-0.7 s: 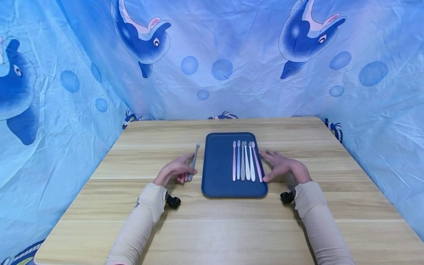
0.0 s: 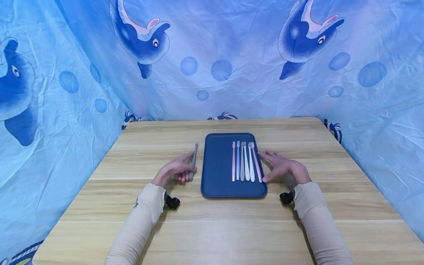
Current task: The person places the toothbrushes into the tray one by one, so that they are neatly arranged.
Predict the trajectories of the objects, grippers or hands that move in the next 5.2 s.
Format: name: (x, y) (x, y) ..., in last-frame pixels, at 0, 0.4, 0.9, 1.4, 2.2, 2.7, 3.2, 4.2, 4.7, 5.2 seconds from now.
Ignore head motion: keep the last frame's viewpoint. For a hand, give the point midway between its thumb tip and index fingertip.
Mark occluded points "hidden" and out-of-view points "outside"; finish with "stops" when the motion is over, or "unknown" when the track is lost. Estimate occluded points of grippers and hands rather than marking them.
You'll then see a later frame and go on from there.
gray toothbrush: (193, 163) (194, 158) (199, 154) (205, 153) (217, 153) (226, 153) (232, 153) (234, 155) (231, 157) (229, 160)
left hand: (191, 161) (191, 157) (196, 153) (203, 152) (216, 152) (224, 153) (230, 154) (233, 155) (229, 158) (227, 161)

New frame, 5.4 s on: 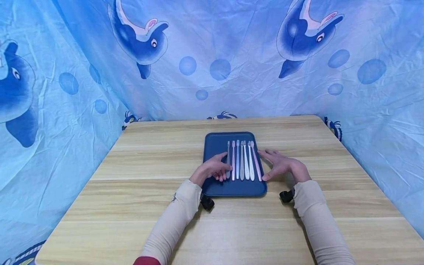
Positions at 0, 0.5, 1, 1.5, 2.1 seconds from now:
left hand: (226, 161) (225, 160) (221, 154) (211, 150) (206, 138)

